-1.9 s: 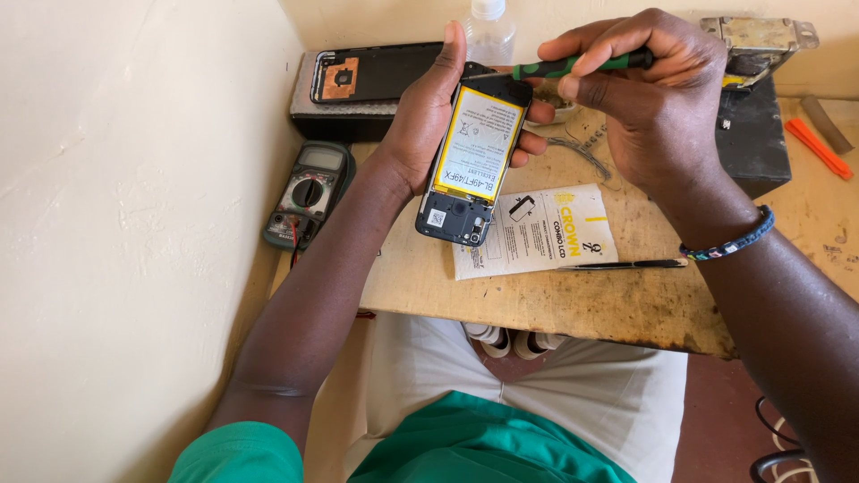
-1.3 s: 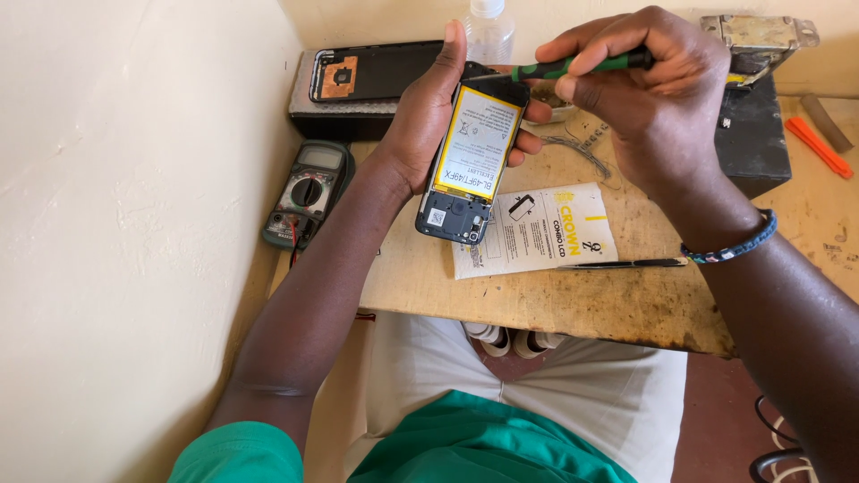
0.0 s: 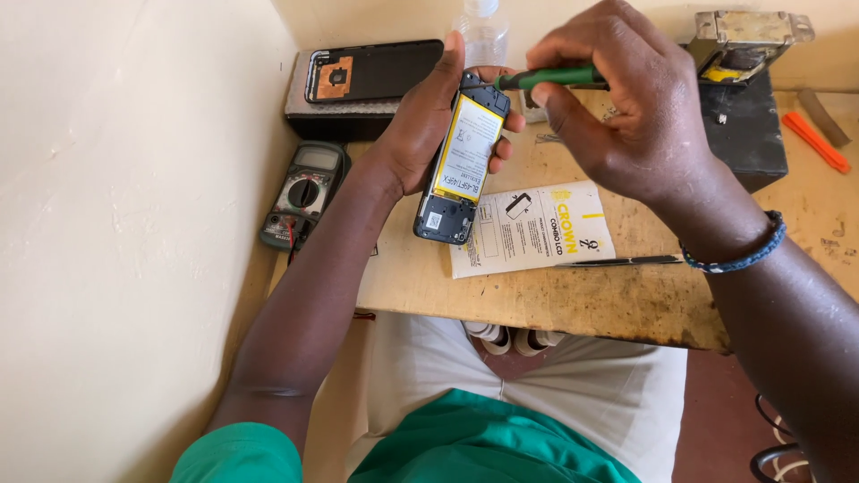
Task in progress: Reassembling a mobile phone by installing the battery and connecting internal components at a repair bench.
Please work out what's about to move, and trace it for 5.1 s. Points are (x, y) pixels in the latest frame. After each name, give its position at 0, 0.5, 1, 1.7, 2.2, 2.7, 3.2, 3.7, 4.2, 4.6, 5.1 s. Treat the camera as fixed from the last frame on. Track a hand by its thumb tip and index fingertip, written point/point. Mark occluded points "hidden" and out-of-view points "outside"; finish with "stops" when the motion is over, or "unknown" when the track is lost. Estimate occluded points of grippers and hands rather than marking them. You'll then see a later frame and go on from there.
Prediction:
opened phone with yellow-edged battery: (463, 157) (462, 160) (460, 157) (390, 106) (404, 121) (447, 152) (447, 153) (447, 153) (446, 153) (449, 161) (448, 160)
green and black screwdriver: (544, 78) (550, 75) (567, 70) (499, 128) (564, 63) (567, 56) (565, 62) (566, 62) (562, 66) (539, 95) (541, 91)
left hand: (451, 38)/(521, 83) (453, 44)/(510, 88) (449, 40)/(509, 80) outside/(417, 32) outside/(446, 27) (437, 24)/(510, 72) (436, 27)/(511, 74) (436, 27)/(511, 74) (437, 30)/(507, 79) (448, 40)/(509, 96) (450, 40)/(506, 93)
right hand: (547, 75)/(540, 61) (545, 75)/(546, 56) (538, 60)/(550, 50) (487, 131)/(495, 124) (565, 61)/(587, 48) (559, 66)/(585, 51) (570, 61)/(591, 50) (569, 58)/(589, 52) (555, 65)/(582, 58) (526, 87)/(537, 81) (526, 76)/(552, 76)

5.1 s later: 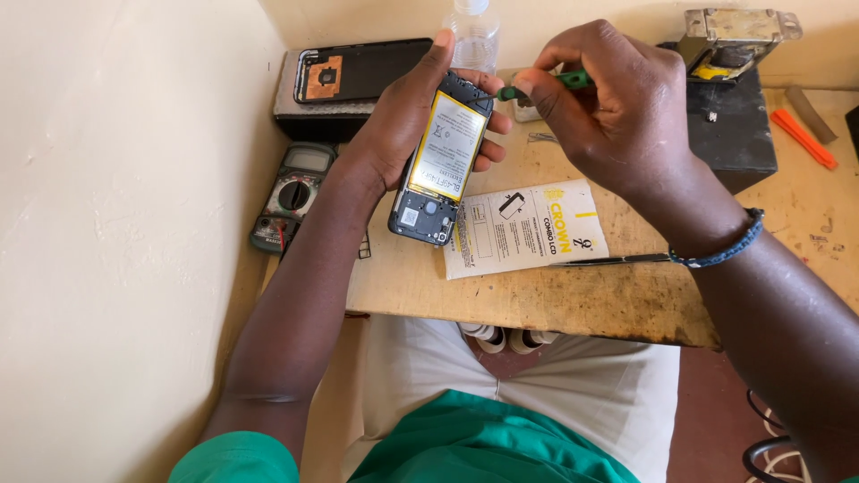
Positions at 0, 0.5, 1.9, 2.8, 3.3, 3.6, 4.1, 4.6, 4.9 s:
opened phone with yellow-edged battery: (443, 158) (436, 158) (396, 119) (434, 150) (433, 150) (433, 150) (432, 150) (433, 160) (437, 162)
green and black screwdriver: (537, 87) (533, 85) (488, 133) (564, 56) (561, 56) (561, 56) (558, 60) (528, 90) (529, 92)
left hand: (444, 36)/(501, 90) (439, 37)/(492, 89) (375, 0)/(430, 37) (425, 21)/(493, 68) (425, 22)/(495, 67) (423, 21)/(494, 68) (424, 23)/(494, 72) (438, 34)/(495, 93) (449, 39)/(498, 98)
right hand: (522, 72)/(547, 72) (519, 71)/(541, 72) (479, 137)/(486, 134) (556, 71)/(587, 54) (554, 68)/(586, 57) (559, 67)/(588, 55) (548, 77)/(582, 59) (532, 89)/(524, 82) (534, 90)/(527, 79)

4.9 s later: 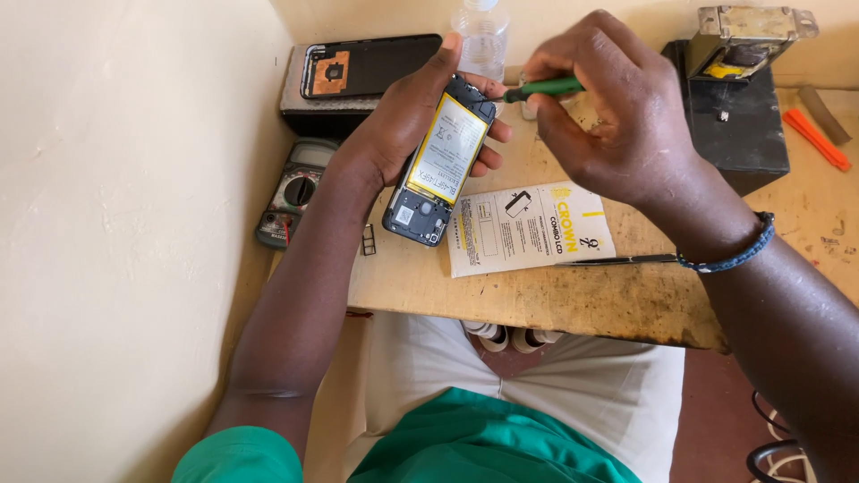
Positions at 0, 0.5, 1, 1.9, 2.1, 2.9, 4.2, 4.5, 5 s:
opened phone with yellow-edged battery: (442, 160) (437, 159) (434, 156) (392, 121) (394, 123) (408, 130) (434, 149) stops
green and black screwdriver: (537, 90) (535, 88) (544, 84) (494, 135) (507, 120) (578, 46) (550, 61) (550, 61) (531, 85)
left hand: (456, 35)/(504, 95) (451, 33)/(500, 94) (446, 31)/(498, 89) outside/(436, 41) outside/(442, 41) (384, 4)/(454, 50) (431, 23)/(496, 76) (430, 22)/(497, 74) (443, 31)/(497, 85)
right hand: (542, 88)/(535, 76) (538, 87)/(532, 76) (524, 72)/(549, 72) (480, 134)/(494, 133) (495, 114)/(513, 109) (570, 42)/(586, 48) (541, 57)/(566, 54) (541, 57)/(566, 54) (525, 76)/(545, 76)

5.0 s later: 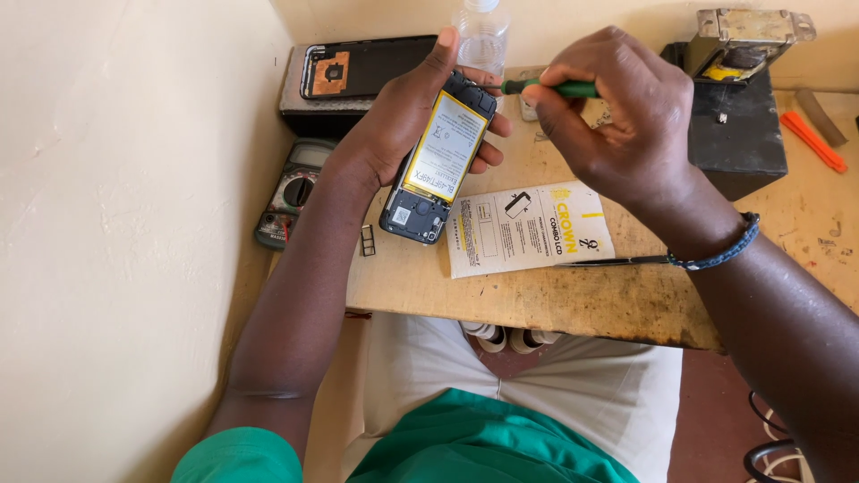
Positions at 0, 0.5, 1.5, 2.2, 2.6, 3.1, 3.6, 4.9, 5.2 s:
opened phone with yellow-edged battery: (439, 157) (437, 159) (436, 159) (433, 149) (405, 114) (382, 98) (393, 102) (456, 146) (455, 146)
green and black screwdriver: (537, 87) (532, 91) (535, 87) (587, 38) (573, 62) (490, 132) (547, 81) (557, 59) (558, 59)
left hand: (449, 32)/(501, 87) (455, 37)/(497, 91) (453, 35)/(494, 95) (421, 19)/(507, 78) outside/(452, 26) outside/(411, 12) outside/(416, 20) (438, 18)/(518, 65) (437, 19)/(515, 67)
right hand: (531, 78)/(551, 78) (542, 98)/(533, 63) (526, 79)/(546, 73) (596, 35)/(615, 36) (562, 58)/(576, 52) (486, 133)/(493, 129) (544, 74)/(556, 74) (567, 47)/(583, 44) (564, 50)/(580, 46)

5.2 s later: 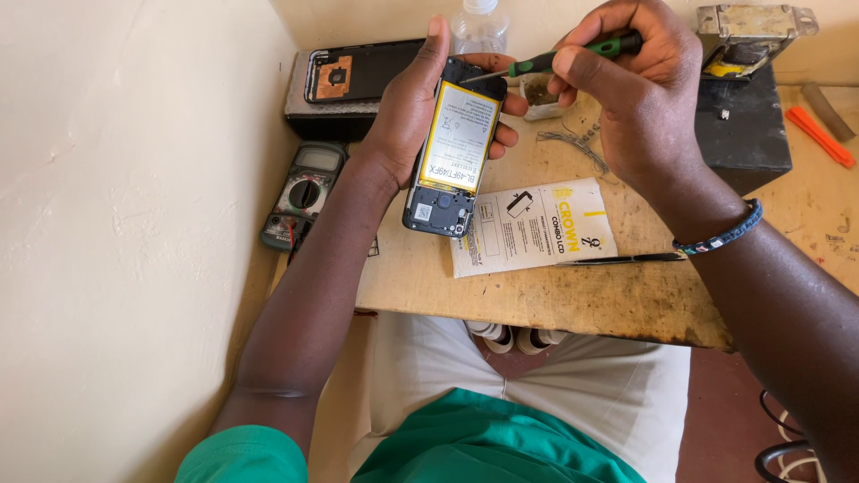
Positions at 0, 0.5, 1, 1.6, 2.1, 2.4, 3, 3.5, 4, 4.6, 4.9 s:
opened phone with yellow-edged battery: (455, 146) (455, 146) (454, 148) (458, 150) (477, 136) (476, 142) (481, 148) (510, 174) (505, 176) stops
green and black screwdriver: (554, 59) (552, 61) (537, 76) (518, 52) (546, 21) (538, 33) (540, 41) (579, 55) (566, 58) (566, 65) (566, 65)
left hand: (435, 22)/(513, 67) (436, 22)/(510, 69) (440, 24)/(513, 73) (445, 26)/(507, 83) (477, 2)/(537, 69) (469, 17)/(532, 71) (477, 22)/(544, 85) (530, 55)/(576, 117) (517, 66)/(561, 121) stops
right hand: (560, 50)/(577, 46) (553, 56)/(571, 50) (539, 72)/(542, 76) (519, 52)/(524, 60) (554, 13)/(557, 35) (553, 28)/(548, 39) (528, 61)/(543, 33) (578, 44)/(574, 49) (556, 64)/(558, 29) (550, 72)/(560, 41) (548, 73)/(564, 41)

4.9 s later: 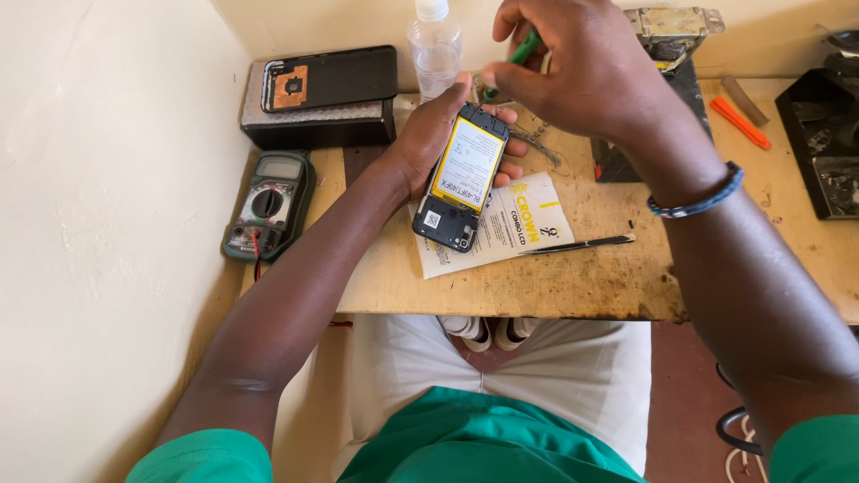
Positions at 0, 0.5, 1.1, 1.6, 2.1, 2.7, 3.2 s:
opened phone with yellow-edged battery: (462, 176) (453, 170) (463, 181) (475, 176) (537, 173) (471, 167) (443, 176)
green and black screwdriver: (509, 66) (634, 33) outside (738, 97) (706, 146) (701, 153) (696, 160)
left hand: (467, 72)/(512, 122) (476, 62)/(521, 117) (505, 73)/(537, 137) (520, 65)/(548, 131) (596, 59)/(617, 129) (551, 69)/(553, 144) (508, 82)/(516, 152)
right hand: (493, 73)/(504, 43) (646, 28)/(638, 16) (819, 2)/outside (745, 130)/(754, 94) (728, 120)/(716, 112) (622, 148)/(612, 146) (547, 215)/(563, 216)

